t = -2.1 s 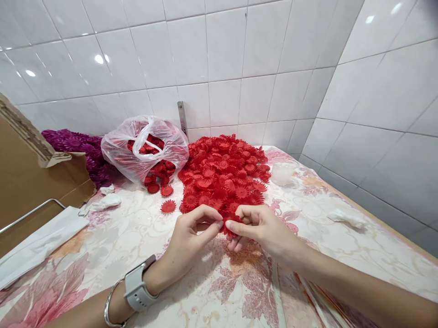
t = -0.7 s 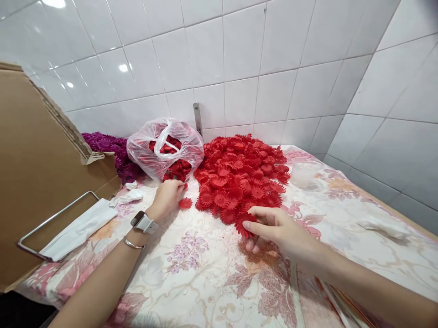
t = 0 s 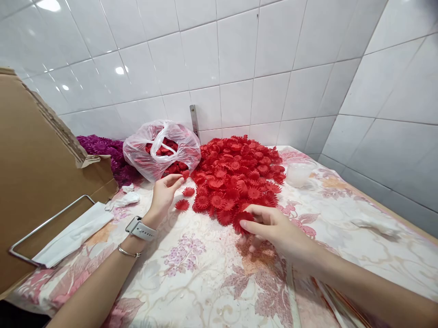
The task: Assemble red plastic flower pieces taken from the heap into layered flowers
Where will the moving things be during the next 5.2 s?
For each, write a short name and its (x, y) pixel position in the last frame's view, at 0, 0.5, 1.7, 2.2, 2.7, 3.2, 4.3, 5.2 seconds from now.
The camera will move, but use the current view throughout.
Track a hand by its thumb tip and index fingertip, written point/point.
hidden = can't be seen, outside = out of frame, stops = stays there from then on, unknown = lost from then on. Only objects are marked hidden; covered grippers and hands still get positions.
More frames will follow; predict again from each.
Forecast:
layered red plastic flower: (242, 221) (243, 224) (243, 222) (241, 227) (229, 222) (229, 214) (236, 216) (239, 213)
left hand: (188, 178)/(188, 179) (198, 185)/(200, 188) (239, 222)/(239, 218) (242, 224)/(241, 224) (231, 215)/(226, 217) (226, 210)/(226, 206) (233, 212)/(239, 209) (221, 201)/(222, 206)
right hand: (236, 221)/(240, 226) (236, 222)/(251, 234) (236, 220)/(245, 228) (234, 220)/(248, 232) (299, 161)/(299, 162) (282, 152)/(281, 155) (232, 216)/(236, 208) (233, 215)/(235, 218)

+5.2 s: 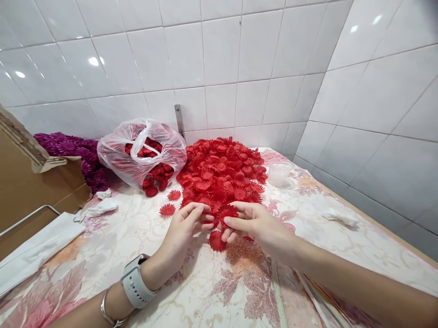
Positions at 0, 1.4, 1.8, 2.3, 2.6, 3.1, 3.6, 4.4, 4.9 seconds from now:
layered red plastic flower: (227, 217) (222, 224) (224, 223) (227, 224) (226, 224) (233, 219) (224, 226) (226, 221) (228, 222)
left hand: (209, 205)/(210, 210) (218, 220)/(218, 215) (220, 220)/(217, 217) (229, 232)/(227, 221) (223, 225)/(223, 231) (184, 191)/(186, 194) (212, 214)/(211, 214) (220, 223)/(222, 217) (225, 229)/(224, 221)
right hand: (221, 219)/(223, 222) (216, 225)/(220, 235) (219, 220)/(227, 235) (220, 222)/(231, 235) (220, 226)/(229, 234) (225, 213)/(227, 220) (221, 227)/(225, 231) (221, 218)/(228, 228) (219, 220)/(233, 229)

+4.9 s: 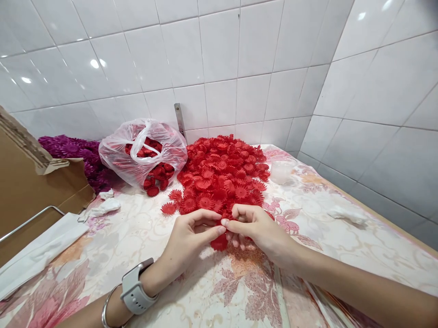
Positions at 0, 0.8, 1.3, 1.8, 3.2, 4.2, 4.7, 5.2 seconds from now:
left hand: (225, 229)/(224, 221) (197, 199)/(195, 205) (194, 198)/(196, 192) (215, 216)/(216, 213) (183, 188)/(184, 188) (177, 186)/(178, 189) (215, 213)/(216, 208) (223, 223)/(222, 218)
right hand: (218, 220)/(234, 228) (223, 211)/(234, 218) (223, 214)/(233, 222) (220, 215)/(231, 223) (223, 214)/(231, 226) (223, 214)/(233, 222) (221, 215)/(230, 226) (220, 218)/(225, 227)

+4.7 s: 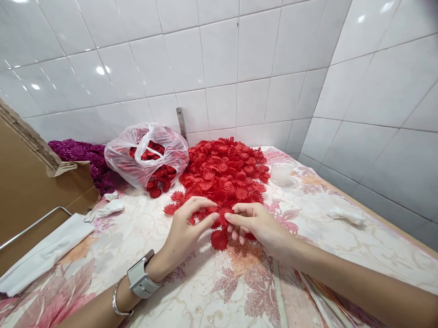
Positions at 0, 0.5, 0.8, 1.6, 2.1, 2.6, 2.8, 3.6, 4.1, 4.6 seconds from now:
left hand: (215, 213)/(217, 208) (223, 223)/(222, 218) (223, 224)/(224, 218) (213, 215)/(213, 222) (186, 192)/(190, 191) (215, 217)/(214, 214) (218, 219)/(220, 217) (219, 222)/(222, 219) (221, 224)/(225, 219) (221, 223)/(223, 225)
right hand: (221, 215)/(230, 226) (220, 218)/(225, 227) (219, 216)/(230, 225) (217, 219)/(229, 226) (224, 210)/(233, 219) (221, 214)/(228, 224) (221, 213)/(228, 224) (218, 218)/(222, 227) (220, 217)/(231, 228) (216, 226)/(225, 232)

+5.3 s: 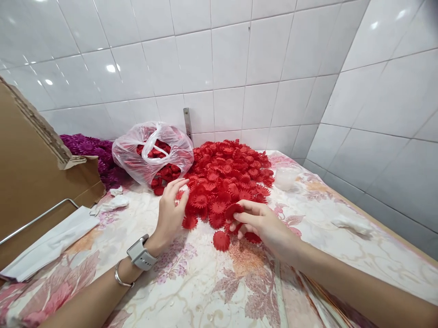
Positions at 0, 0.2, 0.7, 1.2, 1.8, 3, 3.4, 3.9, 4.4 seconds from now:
layered red plastic flower: (233, 212) (232, 219) (227, 221) stops
left hand: (189, 190)/(193, 183) (214, 208)/(216, 203) (221, 222)/(226, 220) (227, 225)/(229, 223) (195, 193)/(196, 198) (223, 221)/(221, 219) (222, 219)/(222, 217) (227, 226)/(231, 220) (224, 221)/(225, 224)
right hand: (231, 215)/(234, 220) (226, 215)/(230, 225) (225, 217)/(227, 229) (225, 220)/(232, 229) (225, 216)/(233, 226) (225, 221)/(227, 228) (224, 219)/(226, 227) (226, 220)/(234, 228) (223, 227)/(230, 232)

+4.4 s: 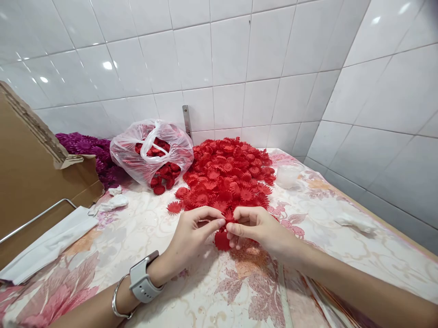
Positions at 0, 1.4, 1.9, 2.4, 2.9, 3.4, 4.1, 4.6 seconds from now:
left hand: (225, 220)/(227, 223) (223, 218)/(220, 216) (224, 224)/(225, 218) (229, 227)/(230, 226) (230, 225)/(231, 225) (230, 221)/(233, 228) (232, 227)/(230, 221) (223, 217)/(228, 215)
right hand: (225, 227)/(232, 232) (225, 221)/(227, 229) (229, 217)/(233, 229) (227, 223)/(237, 229) (225, 233)/(238, 230) (227, 219)/(228, 216) (229, 218)/(239, 228) (230, 220)/(227, 222)

